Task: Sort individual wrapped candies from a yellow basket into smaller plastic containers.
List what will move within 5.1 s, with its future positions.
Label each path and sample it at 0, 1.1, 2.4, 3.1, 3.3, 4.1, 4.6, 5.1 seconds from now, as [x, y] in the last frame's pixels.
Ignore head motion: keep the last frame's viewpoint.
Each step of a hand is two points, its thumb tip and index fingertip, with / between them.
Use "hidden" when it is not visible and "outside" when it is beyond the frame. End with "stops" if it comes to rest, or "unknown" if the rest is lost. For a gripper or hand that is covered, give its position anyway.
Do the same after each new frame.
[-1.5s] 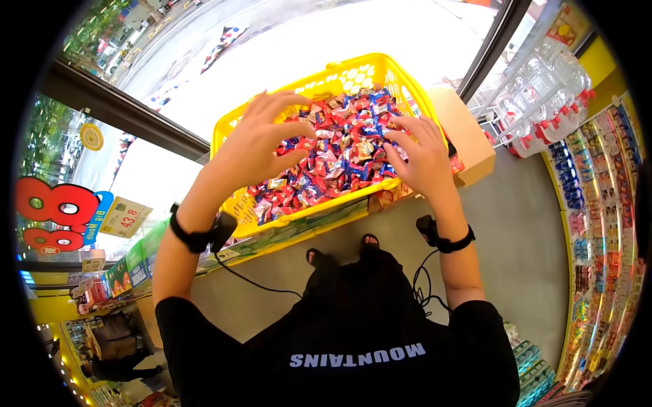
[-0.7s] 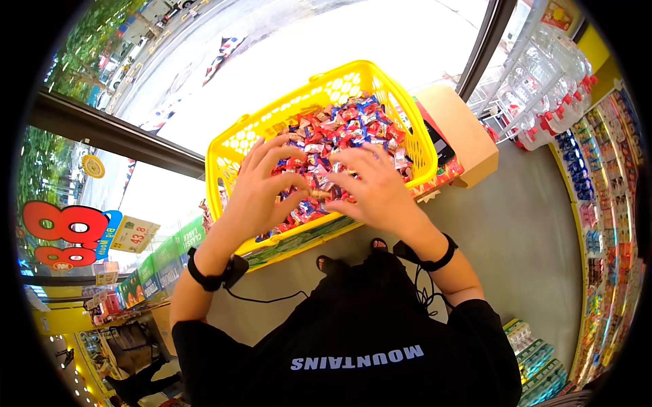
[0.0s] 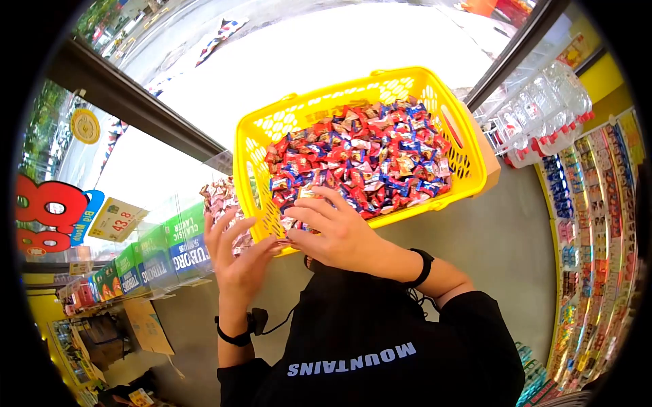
pink wrapped candy: hidden hidden hidden hidden [285, 200] [272, 260] [264, 261] hidden
left hand: [277, 249]/[272, 239] [225, 230]/[214, 223] [248, 230]/[234, 212] [247, 232]/[234, 216] [242, 231]/[231, 216] [268, 255]/[266, 249] [265, 262]/[259, 250] [231, 236]/[227, 238]
right hand: [300, 241]/[298, 231] [300, 221]/[297, 216] [291, 207]/[285, 198] [303, 212]/[304, 204] [291, 204]/[291, 198] [275, 260]/[269, 249] [269, 259]/[267, 252] [279, 247]/[271, 239]

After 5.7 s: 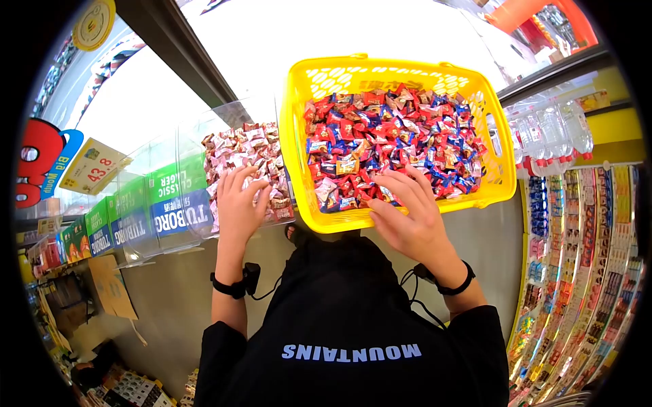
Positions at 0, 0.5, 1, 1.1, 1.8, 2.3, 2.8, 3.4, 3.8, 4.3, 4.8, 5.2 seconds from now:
pink wrapped candy: hidden hidden hidden hidden hidden hidden hidden hidden hidden hidden [487, 195] [422, 225]
left hand: [267, 190]/[263, 185] [278, 123]/[293, 95] [490, 110]/[499, 96] [492, 134]/[497, 122] [431, 173]/[446, 152] [464, 182]/[479, 166] [441, 180]/[445, 157] [467, 162]/[476, 143] [462, 161]/[463, 149] [465, 163]/[462, 154] [474, 197]/[476, 190] [398, 228]/[415, 214]
right hand: [375, 213]/[376, 204] [442, 187]/[448, 180] [505, 180]/[512, 170] [507, 182]/[516, 171] [513, 192]/[521, 182] [509, 192]/[516, 181] [508, 193]/[517, 183] [510, 194]/[518, 183] [508, 199]/[519, 187] [508, 199]/[517, 188] [494, 204]/[506, 192] [431, 231]/[437, 218]

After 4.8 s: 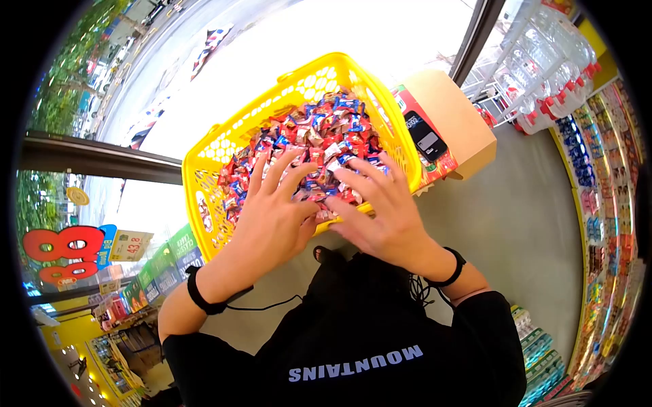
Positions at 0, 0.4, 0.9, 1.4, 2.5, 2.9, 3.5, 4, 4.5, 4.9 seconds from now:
pink wrapped candy: [321, 213] [256, 261] [187, 262] hidden hidden hidden hidden hidden hidden hidden
pink and brown wrapped candy: hidden hidden hidden hidden [214, 260] [212, 271] [211, 270] [205, 236] hidden hidden
left hand: [311, 219]/[311, 211] [250, 265]/[247, 254] [189, 269]/[184, 269] [213, 253]/[206, 248] [204, 270]/[188, 257] [215, 273]/[203, 266] [213, 272]/[205, 266] [208, 234]/[207, 235] [213, 239]/[204, 229] [222, 245]/[213, 236]
right hand: [339, 220]/[339, 203] [262, 266]/[258, 255] [218, 277]/[204, 268] [279, 150]/[276, 138] [218, 266]/[216, 257] [218, 280]/[208, 265] [216, 274]/[207, 266] [240, 251]/[234, 243] [258, 221]/[256, 207] [312, 138]/[328, 127]

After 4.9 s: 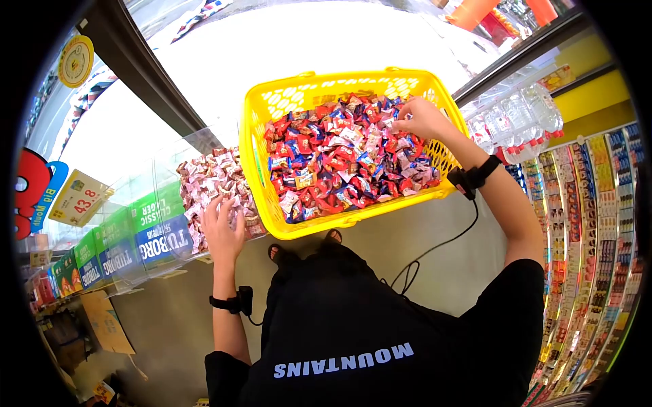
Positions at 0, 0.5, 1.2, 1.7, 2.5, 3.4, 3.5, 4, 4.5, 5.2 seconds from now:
pink and brown wrapped candy: hidden [390, 123] [314, 217] [305, 213] [228, 206] hidden hidden hidden hidden hidden
left hand: [237, 214]/[229, 200] [234, 215]/[229, 203] [305, 218]/[299, 212] [299, 212]/[295, 207] [222, 210]/[216, 207] [224, 212]/[224, 197] [227, 210]/[228, 194] [406, 140]/[422, 126] [385, 146]/[388, 133] [422, 139]/[421, 133]
right hand: [393, 127]/[403, 123] [392, 129]/[402, 123] [311, 227]/[316, 212] [307, 222]/[315, 208] [297, 206]/[295, 195] [363, 201]/[372, 190] [381, 195]/[390, 185] [460, 172]/[466, 162] [458, 164]/[462, 151] [455, 164]/[462, 149]

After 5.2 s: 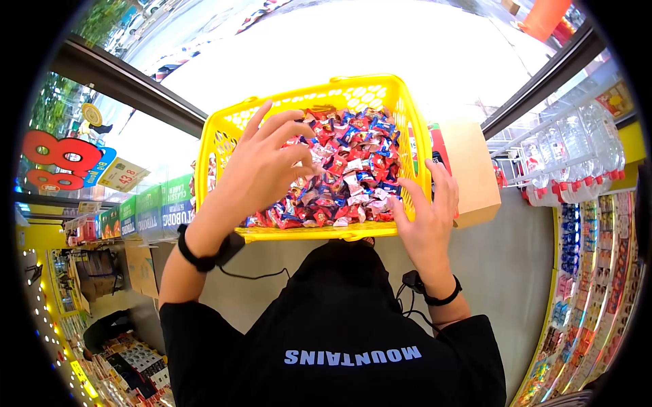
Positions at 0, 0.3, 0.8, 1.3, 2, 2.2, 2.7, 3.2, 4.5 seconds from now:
pink wrapped candy: [317, 169] [324, 230] [225, 244] hidden hidden hidden hidden hidden hidden
pink and brown wrapped candy: hidden hidden hidden hidden hidden hidden [250, 154] [199, 235] hidden
left hand: [310, 170]/[301, 164] [310, 229]/[304, 224] [224, 247]/[217, 238] [201, 204]/[198, 203] [212, 206]/[209, 201] [212, 206]/[209, 202] [210, 206]/[207, 199] [204, 239]/[192, 224] [203, 155]/[203, 133]
right hand: [394, 200]/[404, 181] [326, 238]/[326, 217] [227, 247]/[225, 236] [243, 224]/[236, 215] [250, 169]/[246, 159] [257, 158]/[256, 143] [253, 153]/[253, 150] [205, 233]/[195, 227] [265, 217]/[263, 211]

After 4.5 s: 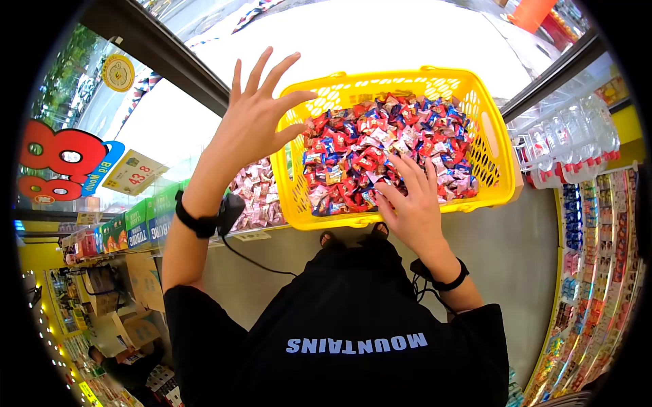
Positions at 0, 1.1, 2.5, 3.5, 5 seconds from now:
pink and brown wrapped candy: hidden hidden [349, 157] [310, 207] hidden
left hand: [303, 125]/[308, 98] [313, 134]/[306, 131] [337, 156]/[332, 152] [299, 209]/[293, 200] [354, 105]/[358, 103]
right hand: [380, 196]/[382, 189] [446, 195]/[450, 183] [395, 199]/[398, 181] [321, 216]/[320, 202] [447, 180]/[452, 174]

